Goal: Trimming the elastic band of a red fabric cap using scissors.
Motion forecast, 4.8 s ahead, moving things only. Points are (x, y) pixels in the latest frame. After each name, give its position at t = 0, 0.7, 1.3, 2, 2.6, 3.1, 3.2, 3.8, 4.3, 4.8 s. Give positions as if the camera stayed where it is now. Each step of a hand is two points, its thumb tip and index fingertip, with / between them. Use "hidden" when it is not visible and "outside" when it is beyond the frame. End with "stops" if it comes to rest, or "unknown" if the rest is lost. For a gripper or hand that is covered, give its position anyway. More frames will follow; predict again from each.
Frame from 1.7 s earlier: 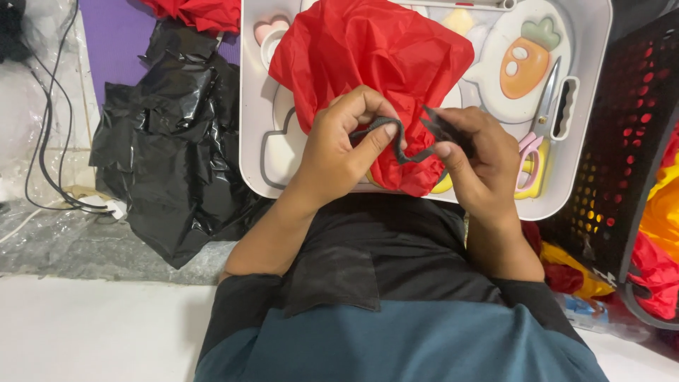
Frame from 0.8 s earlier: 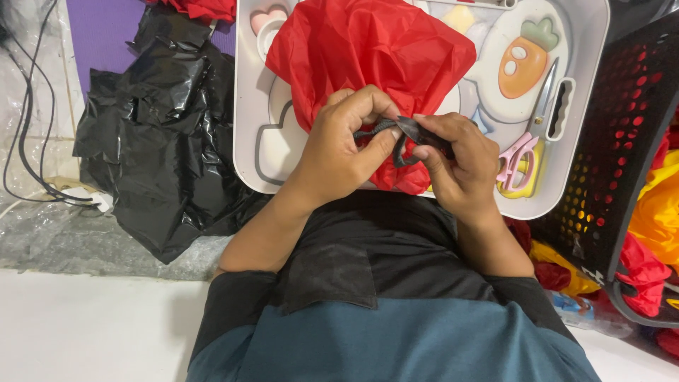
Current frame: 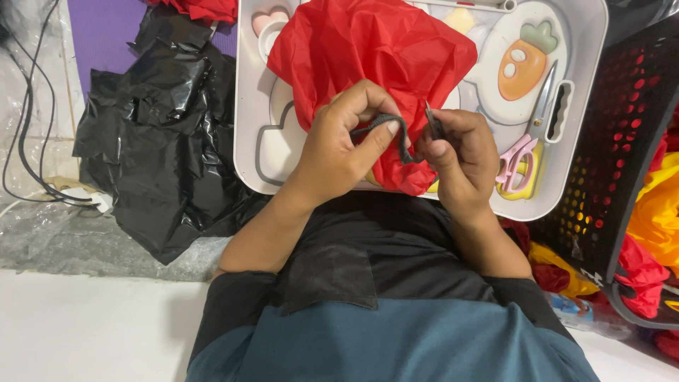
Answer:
red fabric cap with grey elastic band: (373, 72) (375, 70) (376, 71) (374, 72) (383, 83) (385, 81) (382, 79) (379, 72) (336, 80) (338, 81)
black thread snips: (435, 125) (425, 134) (425, 136) (451, 153) (463, 136) (477, 121) (484, 116) (462, 132) (444, 118) (442, 113)
left hand: (401, 125)/(407, 119) (409, 126)/(415, 115) (404, 126)/(411, 114) (402, 129)/(408, 119) (408, 136)/(422, 129) (400, 142)/(415, 133) (403, 138)/(409, 124) (334, 105)/(344, 129) (330, 113)/(333, 121) (343, 102)/(350, 103)
right hand: (439, 141)/(434, 112) (422, 146)/(422, 121) (423, 149)/(423, 121) (413, 147)/(425, 121) (428, 138)/(424, 132) (441, 132)/(437, 125) (451, 126)/(446, 120) (452, 102)/(446, 107) (425, 95)/(427, 97) (404, 103)/(425, 89)

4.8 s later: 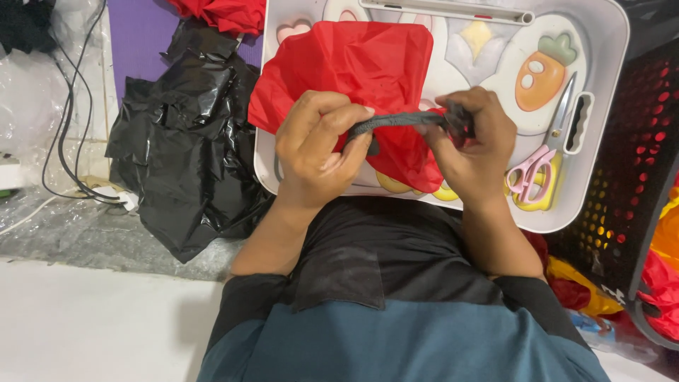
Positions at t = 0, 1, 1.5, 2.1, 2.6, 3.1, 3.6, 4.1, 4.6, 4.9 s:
red fabric cap with grey elastic band: (359, 90) (373, 94) (375, 96) (376, 100) (376, 97) (378, 87) (382, 82) (420, 40) (441, 35) (431, 66)
black thread snips: (458, 122) (504, 141) (501, 141) (477, 133) (497, 148) (445, 182) (447, 192) (479, 162) (531, 98) (549, 94)
left hand: (363, 110)/(370, 110) (397, 132)/(407, 144) (403, 142)/(406, 147) (408, 148)/(417, 146) (400, 132)/(410, 123) (387, 119)/(386, 135) (385, 130)/(373, 132) (402, 44)/(394, 63) (441, 11)/outside (406, 1)/(396, 45)
right hand: (422, 111)/(442, 98) (466, 131)/(466, 134) (457, 133)/(459, 133) (441, 119)/(442, 122) (463, 127)/(474, 120) (438, 129)/(437, 138) (453, 139)/(450, 149) (492, 110)/(497, 111) (530, 45)/(530, 42) (523, 49)/(517, 47)

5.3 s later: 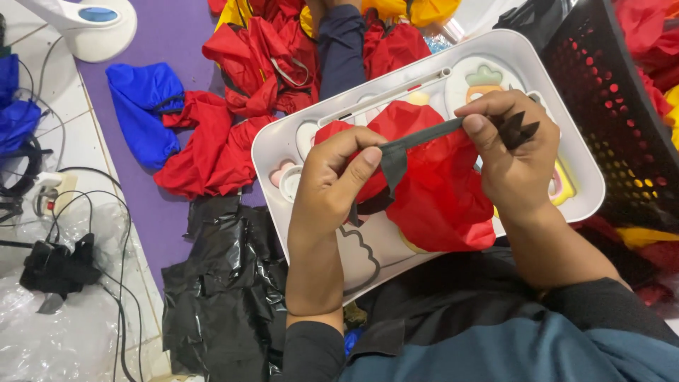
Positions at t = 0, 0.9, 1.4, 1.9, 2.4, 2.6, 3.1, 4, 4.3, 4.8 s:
red fabric cap with grey elastic band: (422, 170) (414, 169) (413, 174) (421, 176) (427, 173) (427, 172) (427, 174) (431, 184) stops
black thread snips: (515, 132) (460, 175) (456, 195) (455, 188) (424, 187) (424, 190) (454, 165) (428, 158) (425, 163) (424, 167)
left hand: (376, 149)/(389, 155) (368, 147)/(377, 168) (374, 154)/(370, 157) (399, 171)/(394, 156) (398, 156)/(387, 148) (396, 152)/(381, 145) (385, 146)/(361, 153) (394, 159)/(373, 150) (389, 161)/(370, 147) (394, 163)/(372, 146)
right hand: (470, 113)/(463, 114) (441, 132)/(449, 137) (449, 153)/(458, 153) (449, 146)/(457, 148) (405, 164)/(417, 163) (395, 169)/(405, 169) (442, 181)/(431, 145) (425, 170)/(420, 141) (425, 171)/(421, 149) (426, 178)/(419, 152)

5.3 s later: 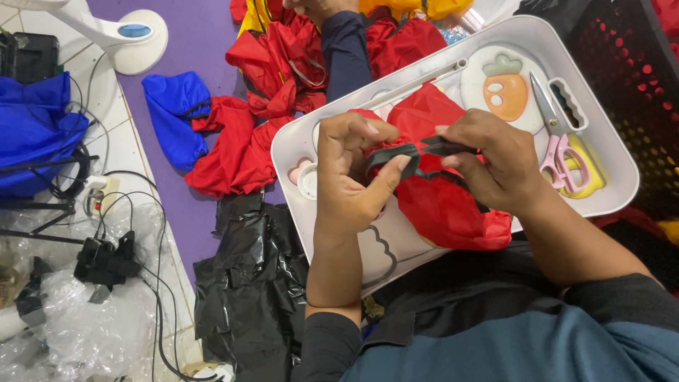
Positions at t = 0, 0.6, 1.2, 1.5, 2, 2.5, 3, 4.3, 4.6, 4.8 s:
black thread snips: (443, 145) (437, 149) (450, 146) (439, 150) (464, 167) (495, 141) (491, 138) (470, 129) (440, 150) (433, 153)
left hand: (403, 157)/(372, 133) (408, 161)/(376, 134) (407, 163)/(379, 137) (405, 159)/(375, 133) (418, 169)/(412, 142) (397, 149)/(414, 152) (394, 151)/(411, 155) (397, 144)/(411, 145) (403, 160)/(415, 161) (408, 161)/(421, 164)
right hand: (444, 158)/(440, 133) (440, 159)/(438, 138) (457, 150)/(455, 133) (450, 148)/(443, 136) (429, 162)/(430, 147) (448, 140)/(437, 157) (444, 138)/(430, 155) (461, 136)/(451, 109) (435, 158)/(425, 129) (436, 160)/(425, 134)

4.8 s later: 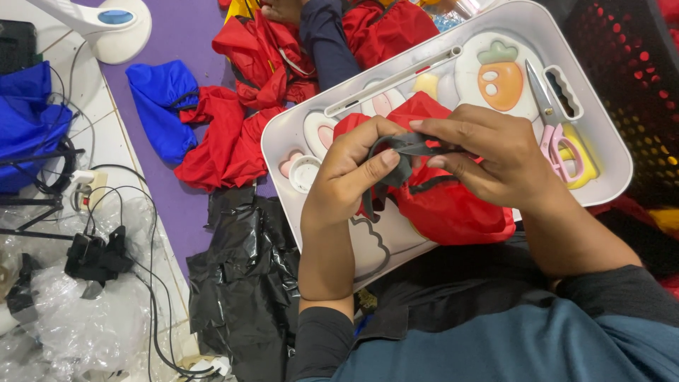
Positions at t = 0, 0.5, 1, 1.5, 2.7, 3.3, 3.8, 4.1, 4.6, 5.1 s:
black thread snips: (426, 144) (424, 148) (448, 136) (420, 156) (417, 155) (430, 145) (417, 151) (437, 141) (417, 151) (422, 150)
left hand: (400, 154)/(414, 157) (396, 162)/(411, 162) (390, 161)/(397, 161) (392, 169)/(407, 160) (391, 168)/(404, 161) (389, 170)/(404, 164) (392, 169)/(407, 165) stops
right hand: (429, 152)/(418, 125) (429, 154)/(416, 134) (449, 150)/(436, 117) (439, 155)/(419, 136) (433, 153)/(415, 131) (433, 154)/(418, 125) (424, 159)/(414, 135) (441, 152)/(422, 120) (422, 161)/(412, 135) (433, 153)/(413, 126)

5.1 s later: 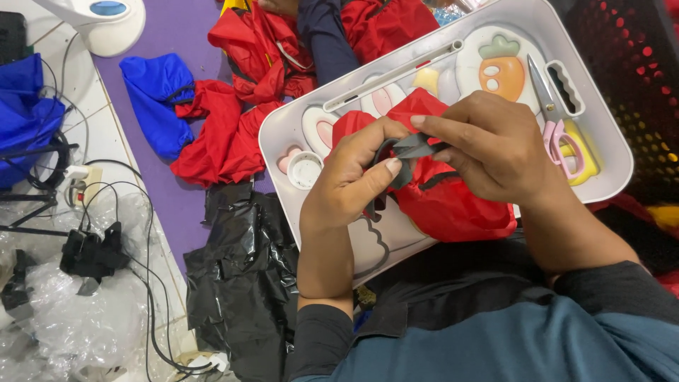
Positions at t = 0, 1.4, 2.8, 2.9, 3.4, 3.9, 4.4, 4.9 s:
black thread snips: (424, 145) (426, 135) (421, 143) (420, 143) (425, 145) (438, 137) (423, 145) (457, 129)
left hand: (398, 167)/(413, 160) (392, 149)/(408, 143) (402, 153)/(416, 140) (401, 152)/(415, 138) (402, 153)/(416, 144) (403, 152)/(417, 143) (404, 153)/(418, 144) (405, 155)/(418, 153)
right hand: (436, 149)/(416, 121) (433, 145)/(425, 116) (435, 148)/(423, 122) (435, 149)/(422, 122) (438, 154)/(423, 122) (444, 142)/(437, 119) (435, 152)/(420, 121) (453, 146)/(444, 110)

